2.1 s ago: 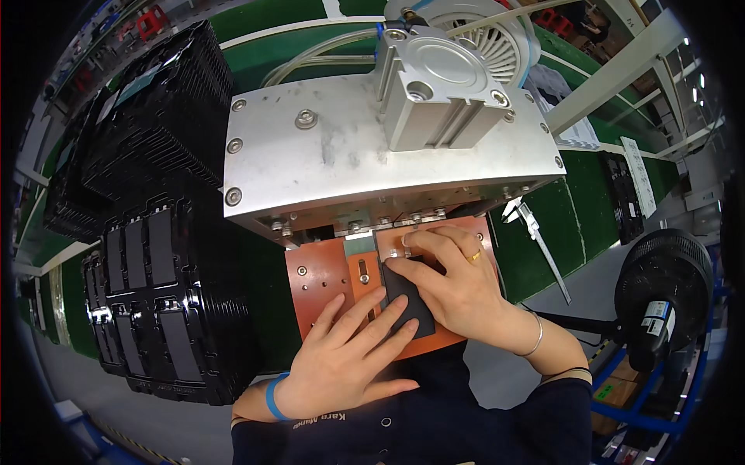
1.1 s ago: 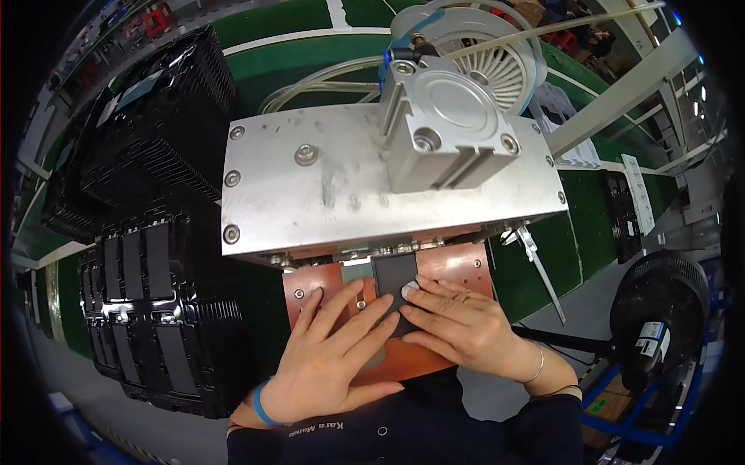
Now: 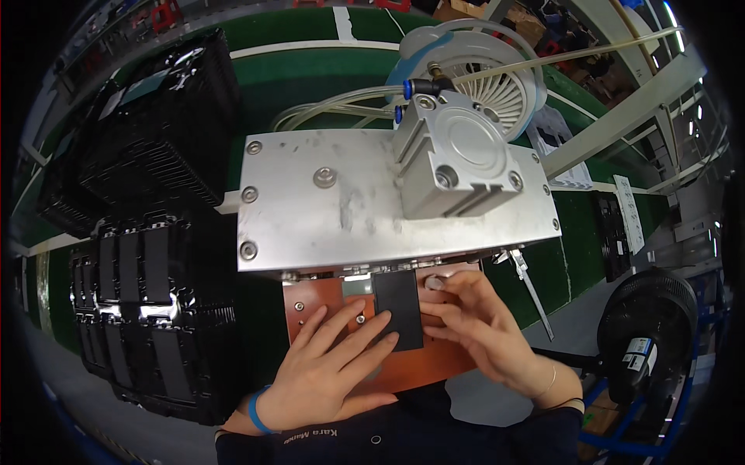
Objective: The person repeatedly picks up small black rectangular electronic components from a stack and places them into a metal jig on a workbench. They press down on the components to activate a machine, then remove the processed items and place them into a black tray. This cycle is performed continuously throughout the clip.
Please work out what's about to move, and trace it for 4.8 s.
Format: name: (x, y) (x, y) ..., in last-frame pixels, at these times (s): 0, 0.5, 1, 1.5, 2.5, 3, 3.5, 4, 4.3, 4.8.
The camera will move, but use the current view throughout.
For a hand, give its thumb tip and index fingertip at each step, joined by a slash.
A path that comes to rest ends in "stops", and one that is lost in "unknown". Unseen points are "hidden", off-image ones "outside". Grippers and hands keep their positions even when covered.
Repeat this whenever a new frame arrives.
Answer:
black rectangular battery cell: (398, 309) (329, 379) (142, 365) stops
black rectangular battery cell: (172, 364) (172, 364) (173, 369) (181, 373) (399, 336) (400, 341) (400, 339) stops
black rectangular battery cell: (119, 355) (119, 355) (119, 355) (120, 347) (165, 273) (168, 283) stops
left hand: (390, 398)/(388, 344) (334, 406)/(275, 361) (133, 355)/(118, 344) (135, 350)/(114, 360) (163, 282)/(147, 283) (398, 407)/(398, 355) (401, 408)/(399, 351) (401, 407)/(398, 351) (401, 407)/(398, 351) (377, 414)/(372, 354)
right hand: (440, 323)/(440, 282) (357, 394)/(360, 373) (187, 338)/(175, 331) (185, 343)/(178, 334) (434, 329)/(416, 322) (415, 310)/(399, 296) (415, 309)/(400, 294) (417, 308)/(400, 292) (413, 313)/(392, 299) (402, 375)/(402, 346)

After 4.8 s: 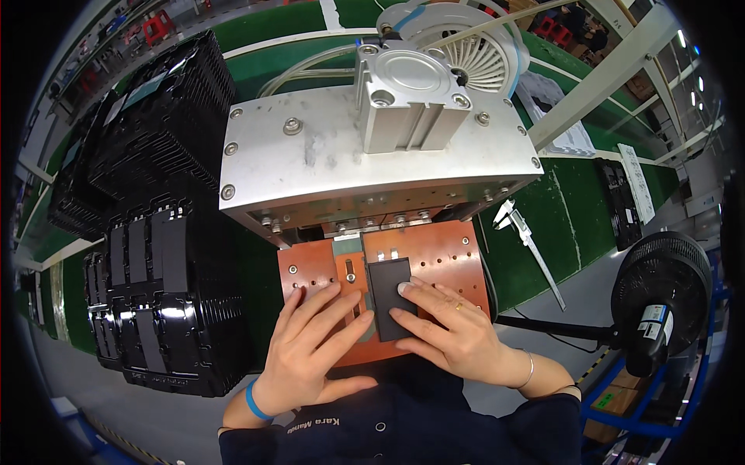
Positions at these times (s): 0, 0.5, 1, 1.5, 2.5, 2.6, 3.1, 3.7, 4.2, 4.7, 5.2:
black rectangular battery cell: (392, 299) (388, 273) (391, 278) (392, 275) (394, 269) (402, 275) (105, 328) (132, 328) (127, 337) stops
black rectangular battery cell: (175, 252) (175, 252) (175, 252) (175, 252) (175, 252) (175, 252) (175, 252) (226, 301) (398, 296) (397, 304) (395, 303)
left hand: (377, 382)/(369, 316) (386, 380)/(377, 313) (401, 379)/(391, 311) (399, 379)/(389, 320) (391, 358)/(386, 310) (374, 346)/(354, 302) (115, 337)/(91, 320) (127, 339)/(123, 321) (372, 396)/(372, 365) (404, 372)/(399, 322) (400, 374)/(395, 320)
right hand: (402, 342)/(400, 309) (400, 318)/(397, 285) (404, 322)/(400, 289) (405, 323)/(401, 291) (420, 273)/(430, 241) (417, 284)/(434, 255) (236, 271)/(202, 255) (261, 304)/(223, 283) (426, 298)/(406, 285) (406, 277)/(391, 254) (409, 294)/(396, 265)

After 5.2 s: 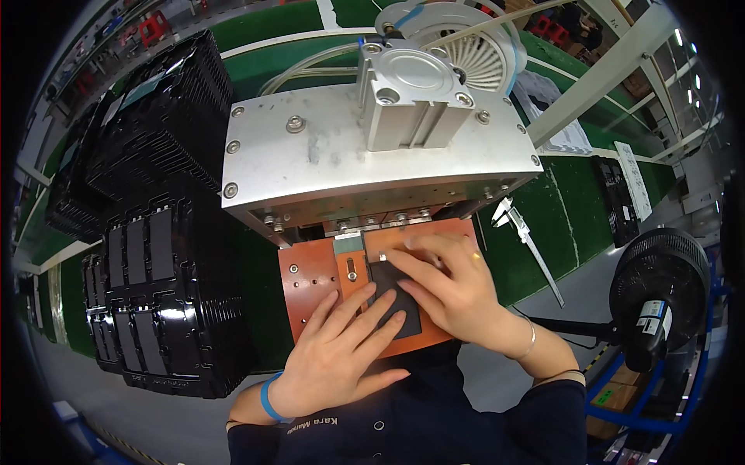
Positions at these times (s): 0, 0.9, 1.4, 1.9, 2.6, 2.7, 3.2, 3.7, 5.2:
black rectangular battery cell: (149, 341) (149, 341) (149, 341) (149, 341) (149, 341) (149, 341) (149, 341) (149, 336) (107, 340)
black rectangular battery cell: (126, 339) (126, 339) (126, 339) (126, 339) (126, 339) (126, 339) (126, 339) (120, 339) (97, 340)
black rectangular battery cell: (396, 301) (392, 276) (393, 296) (397, 274) (179, 315) (196, 319) (195, 317) (201, 313) (119, 340)
black plastic tray with battery cells: (160, 295) (160, 295) (160, 295) (160, 295) (160, 295) (160, 295) (160, 295) (148, 287) (99, 308)
left hand: (402, 372)/(397, 318) (400, 365)/(387, 303) (401, 368)/(384, 316) (390, 350)/(381, 301) (163, 334)/(144, 311) (158, 331)/(144, 314) (123, 339)/(115, 331) (136, 371)/(133, 350) (105, 358)/(95, 348)
right hand: (410, 291)/(397, 262) (406, 315)/(405, 286) (408, 321)/(399, 296) (420, 276)/(424, 247) (414, 303)/(420, 295) (412, 301)/(418, 295) (409, 307)/(414, 304) (412, 301)/(419, 297) (360, 303)/(349, 289)

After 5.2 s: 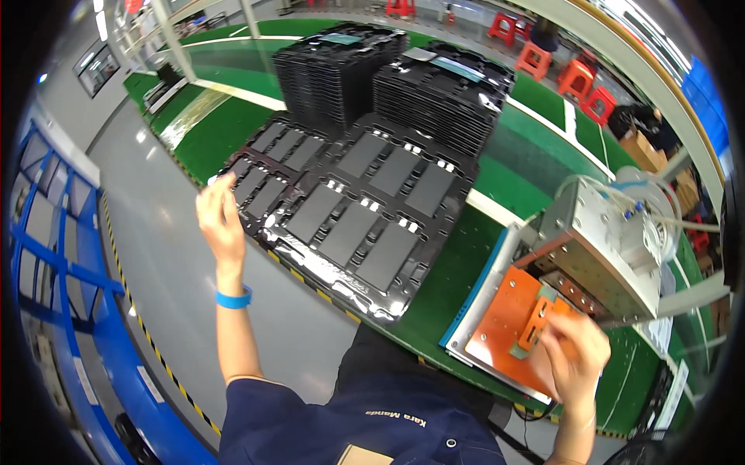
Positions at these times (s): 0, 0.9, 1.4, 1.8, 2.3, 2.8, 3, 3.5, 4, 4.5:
black rectangular battery cell: (430, 189) hidden hidden (556, 351) (535, 348) (533, 351) (532, 351) (539, 330) (530, 339) (532, 336)
black rectangular battery cell: (362, 155) (363, 148) (390, 148) (438, 213) stops
left hand: (242, 191)/(241, 175) (371, 152)/(338, 146) (393, 143)/(374, 150) (429, 200)/(405, 194) (492, 404)/(523, 366) (492, 404)/(519, 368) (491, 403)/(519, 365) (501, 396)/(527, 345) (500, 399)/(521, 353) (503, 391)/(519, 352)
right hand: (536, 331)/(548, 315) (421, 181)/(428, 177) (446, 196)/(453, 193) (554, 363)/(562, 339) (547, 342)/(553, 324) (544, 345)/(548, 320) (541, 353)/(553, 330) (526, 364)/(543, 342) stops

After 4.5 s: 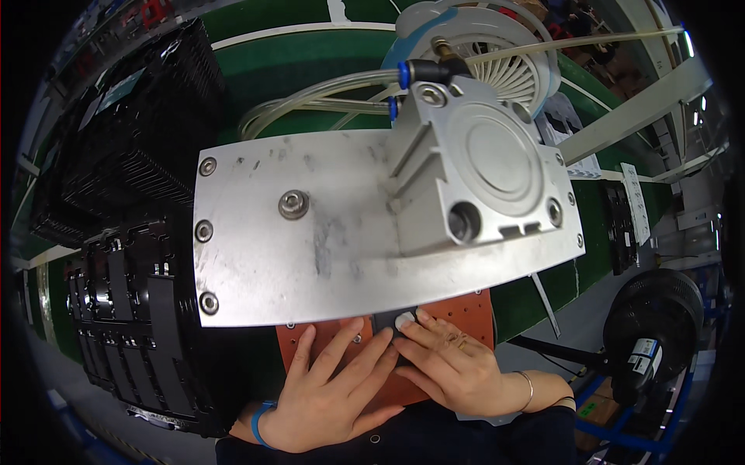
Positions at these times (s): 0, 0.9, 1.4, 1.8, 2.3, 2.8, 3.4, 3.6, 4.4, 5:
black rectangular battery cell: (390, 327) (367, 381) (90, 283) (103, 271) (98, 287) stops
black rectangular battery cell: (163, 309) (163, 309) (173, 319) (185, 320) (402, 342) (400, 348) (397, 346) (395, 338) (392, 334) (398, 327)
left hand: (397, 407)/(385, 356) (356, 415)/(335, 392) (84, 276)/(81, 257) (111, 278)/(103, 253) (317, 440)/(319, 428) (400, 425)/(403, 374) (392, 430)/(390, 373) (391, 430)/(387, 366) (400, 419)/(388, 361) (390, 408)/(388, 360)
right hand: (404, 369)/(404, 341) (391, 391)/(407, 379) (193, 304)/(153, 295) (209, 318)/(182, 303) (437, 343)/(414, 335) (415, 320)/(395, 306) (415, 363)/(411, 335) (405, 379)/(406, 351) (405, 366)/(408, 340) (436, 374)/(437, 315)

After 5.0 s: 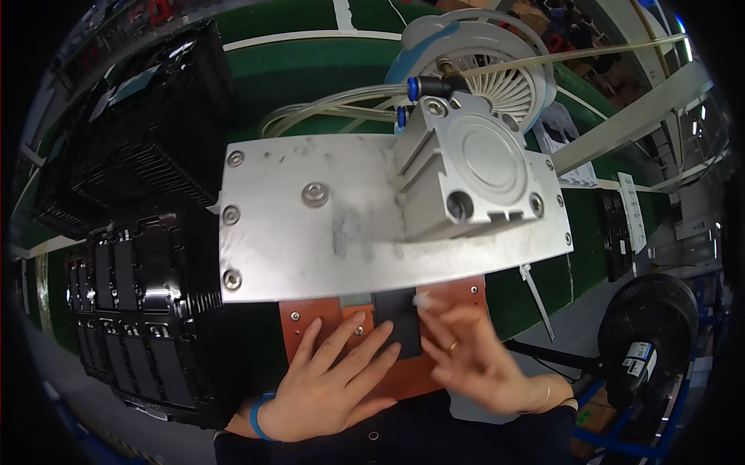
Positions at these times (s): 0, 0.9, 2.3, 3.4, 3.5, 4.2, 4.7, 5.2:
black rectangular battery cell: (398, 323) (268, 396) (151, 274) (151, 274) (151, 274) (151, 274) (151, 274) hidden
black rectangular battery cell: (125, 276) (125, 276) (125, 241) (170, 248) stops
black rectangular battery cell: (140, 366) (140, 366) (144, 373) (402, 350) (402, 350) (401, 347) (396, 314) (393, 336)
left hand: (389, 402)/(388, 354) (265, 401)/(247, 393) (121, 222)/(119, 246) (399, 411)/(398, 361) (399, 411)/(396, 363) (386, 415)/(381, 364) (395, 403)/(387, 343) (396, 411)/(387, 354)
right hand: (435, 367)/(437, 309) (351, 400)/(339, 369) (158, 360)/(153, 349) (417, 317)/(403, 303) (416, 318)/(401, 302) (412, 375)/(415, 349) (404, 356)/(411, 329) (403, 364)/(410, 341)

